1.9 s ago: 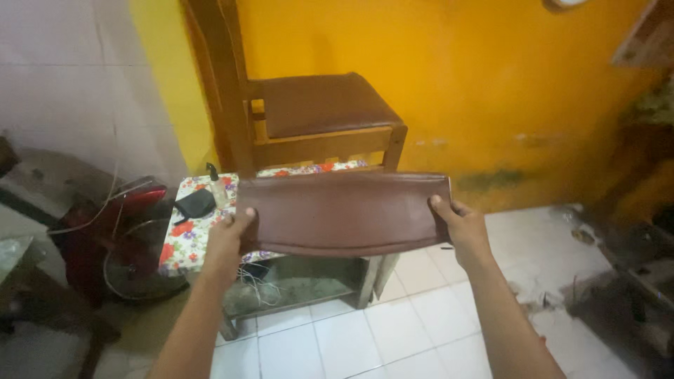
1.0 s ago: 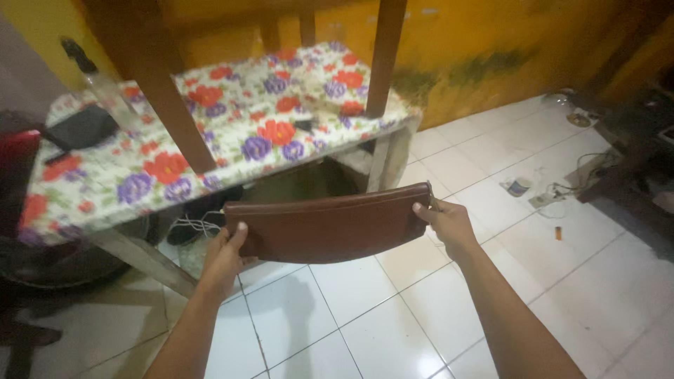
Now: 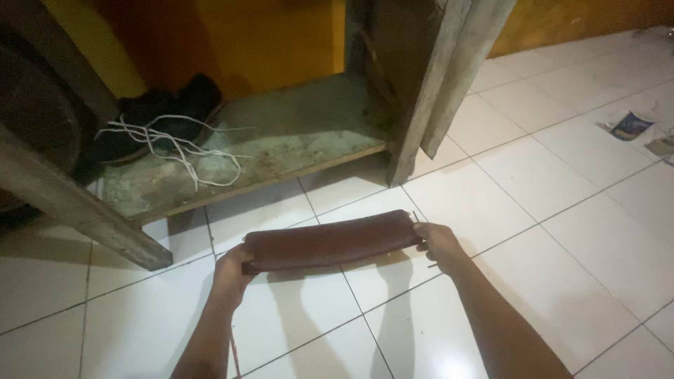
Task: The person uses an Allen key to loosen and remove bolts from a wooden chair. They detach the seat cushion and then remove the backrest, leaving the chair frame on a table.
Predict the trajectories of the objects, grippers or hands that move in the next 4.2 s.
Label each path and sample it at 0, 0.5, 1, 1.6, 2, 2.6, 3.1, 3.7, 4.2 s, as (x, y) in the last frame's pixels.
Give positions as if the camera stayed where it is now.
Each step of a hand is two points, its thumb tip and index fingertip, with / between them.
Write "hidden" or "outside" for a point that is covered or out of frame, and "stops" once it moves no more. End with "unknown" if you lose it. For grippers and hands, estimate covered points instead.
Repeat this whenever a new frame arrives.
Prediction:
brown padded backrest: (331, 242) (330, 245) (332, 253) (308, 182) (308, 182) (308, 182) hidden hidden hidden
metal Allen key: (425, 238) (421, 245) (429, 238) (464, 129) outside hidden hidden hidden hidden
left hand: (247, 252)/(254, 245) (261, 263)/(255, 246) (260, 252)/(259, 246) (210, 131)/(217, 123) outside unknown
right hand: (420, 226)/(412, 231) (413, 235)/(411, 234) (424, 237)/(421, 238) (473, 142)/(456, 142) outside unknown

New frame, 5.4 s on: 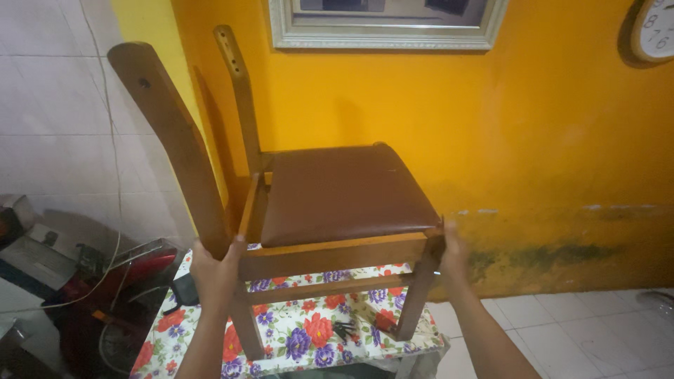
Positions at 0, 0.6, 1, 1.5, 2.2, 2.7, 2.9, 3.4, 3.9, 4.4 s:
wooden chair with brown seat: (337, 211) (336, 219) (336, 215) (332, 184) (325, 171) (321, 165) (322, 173) (319, 168) (316, 172) (319, 186)
left hand: (240, 237)/(219, 236) (225, 282)/(239, 293) (220, 274)/(240, 291) (211, 238)/(226, 254) (183, 206)/(188, 232) (165, 174)/(162, 202) (172, 174)/(159, 201) (181, 179)/(195, 204) (172, 185)/(194, 209) (192, 213)/(202, 235)
right hand: (455, 224)/(433, 230) (451, 256)/(441, 254) (452, 255)/(443, 254) (452, 222)/(434, 213) (468, 185)/(449, 200) (472, 154)/(461, 180) (459, 157)/(456, 182) (458, 145)/(457, 174) (449, 183)/(446, 213) (448, 177)/(447, 206)

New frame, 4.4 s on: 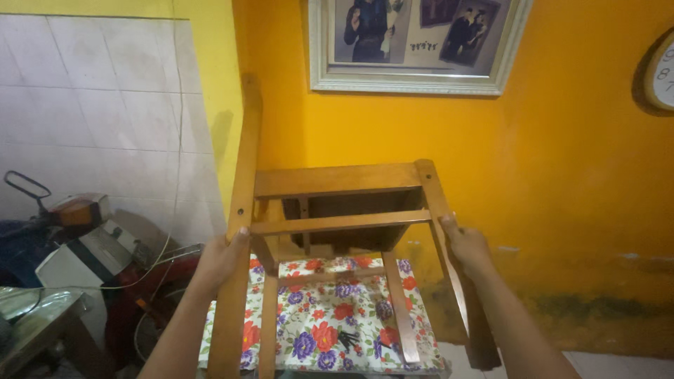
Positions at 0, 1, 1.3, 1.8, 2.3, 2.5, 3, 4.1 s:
wooden chair with brown seat: (339, 216) (344, 247) (343, 245) (340, 248) (340, 248) (340, 248) (345, 243) (351, 245)
metal Allen key: hidden hidden (456, 220) (404, 212) (405, 282) (412, 279) (431, 272) (443, 287)
left hand: (243, 232)/(247, 248) (262, 232)/(261, 244) (260, 231)/(262, 242) (276, 228)/(261, 217) (278, 272)/(282, 271) (255, 272)/(224, 262) (263, 249)/(236, 228) (285, 258)/(284, 251)
right hand: (446, 216)/(447, 240) (445, 223)/(442, 243) (449, 224)/(458, 233) (401, 219)/(400, 229) (412, 278)/(407, 278) (441, 266)/(428, 257) (466, 237)/(448, 231) (466, 247)/(452, 243)

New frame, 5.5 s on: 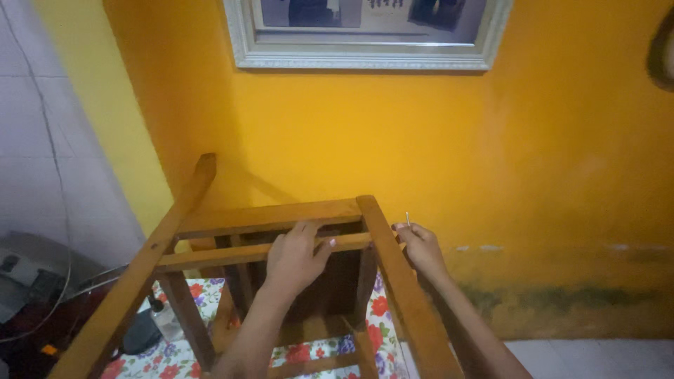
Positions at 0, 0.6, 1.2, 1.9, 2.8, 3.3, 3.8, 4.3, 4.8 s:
wooden chair with brown seat: (290, 279) (290, 275) (282, 268) (281, 280) (291, 285) (303, 308) (296, 318) (292, 315) (268, 319)
metal Allen key: (408, 222) (377, 210) (397, 232) (406, 240) (428, 264) (430, 283) (425, 277) (429, 298) (423, 301)
left hand: (331, 244)/(322, 225) (364, 225)/(357, 215) (311, 250)/(304, 239) (312, 260)/(306, 248) (368, 295)/(357, 256) (408, 366)/(407, 309) (390, 369)/(402, 316) (192, 359)/(203, 370) outside
right hand: (402, 228)/(394, 231) (376, 220)/(371, 222) (374, 234)/(371, 226) (382, 243)/(378, 233) (405, 270)/(396, 255) (415, 284)/(404, 271) (406, 283)/(395, 265) (409, 300)/(388, 302) (403, 307)/(380, 305)

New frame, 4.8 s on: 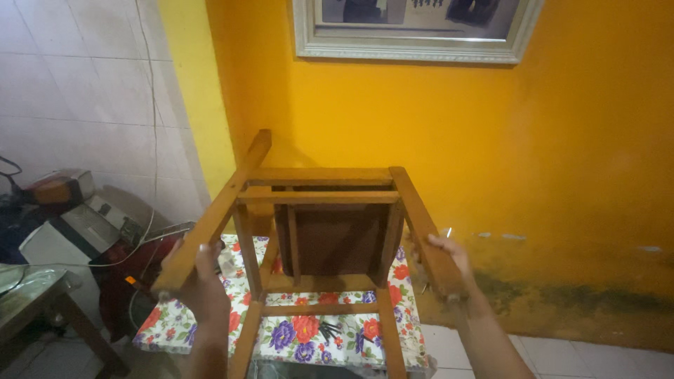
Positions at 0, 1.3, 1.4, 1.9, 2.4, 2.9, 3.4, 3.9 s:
metal Allen key: (448, 235) (460, 233) (461, 235) (463, 234) (455, 237) (396, 315) hidden hidden
left hand: (201, 249)/(180, 240) (210, 251)/(195, 244) (208, 250)/(192, 242) (207, 246)/(188, 238) (217, 247)/(198, 238) (250, 270)/(242, 260) (295, 309)/(288, 298) (301, 315)/(297, 303)
right hand: (431, 237)/(412, 239) (437, 235)/(419, 238) (436, 235)/(418, 239) (438, 235)/(420, 236) (458, 233)/(430, 235) (396, 296)/(390, 303) (357, 327)/(350, 321) (353, 348)/(347, 334)

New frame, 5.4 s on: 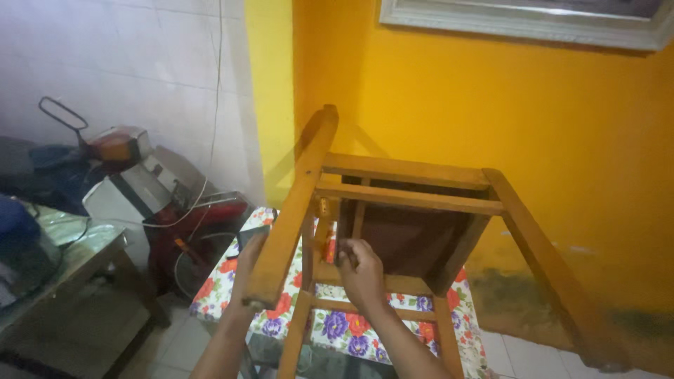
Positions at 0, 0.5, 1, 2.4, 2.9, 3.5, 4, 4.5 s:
left hand: (281, 250)/(283, 238) (284, 212)/(284, 199) (304, 183)/(321, 185) (317, 209)/(329, 181) (315, 201)/(334, 181) (320, 205)/(326, 188) (323, 206)/(326, 185) (320, 200)/(324, 184)
right hand: (342, 253)/(341, 243) (294, 228)/(324, 206) (263, 226)/(296, 207) (287, 234)/(313, 222) (288, 244)/(327, 238) (259, 260)/(297, 228) (278, 245)/(289, 251) (307, 211)/(287, 207)

